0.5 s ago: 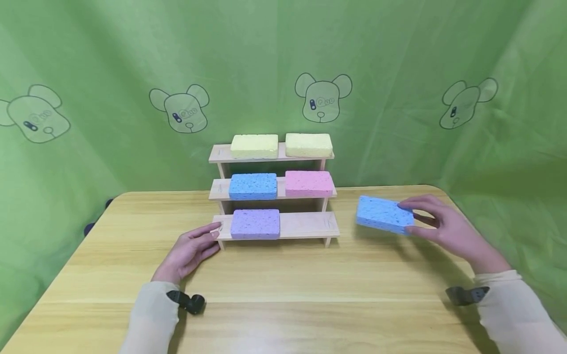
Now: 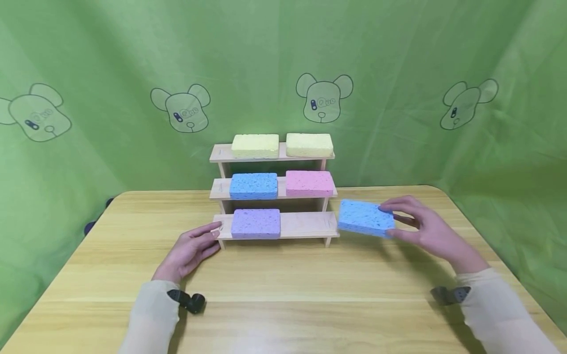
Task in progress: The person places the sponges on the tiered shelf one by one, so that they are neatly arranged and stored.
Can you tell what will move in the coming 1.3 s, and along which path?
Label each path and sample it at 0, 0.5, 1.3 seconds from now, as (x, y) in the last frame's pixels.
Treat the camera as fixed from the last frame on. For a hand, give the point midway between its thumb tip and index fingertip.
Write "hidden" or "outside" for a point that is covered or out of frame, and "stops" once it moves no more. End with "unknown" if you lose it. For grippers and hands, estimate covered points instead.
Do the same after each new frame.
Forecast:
blue sponge: (366, 218) (346, 223) (318, 225)
right hand: (395, 220) (376, 223) (347, 224)

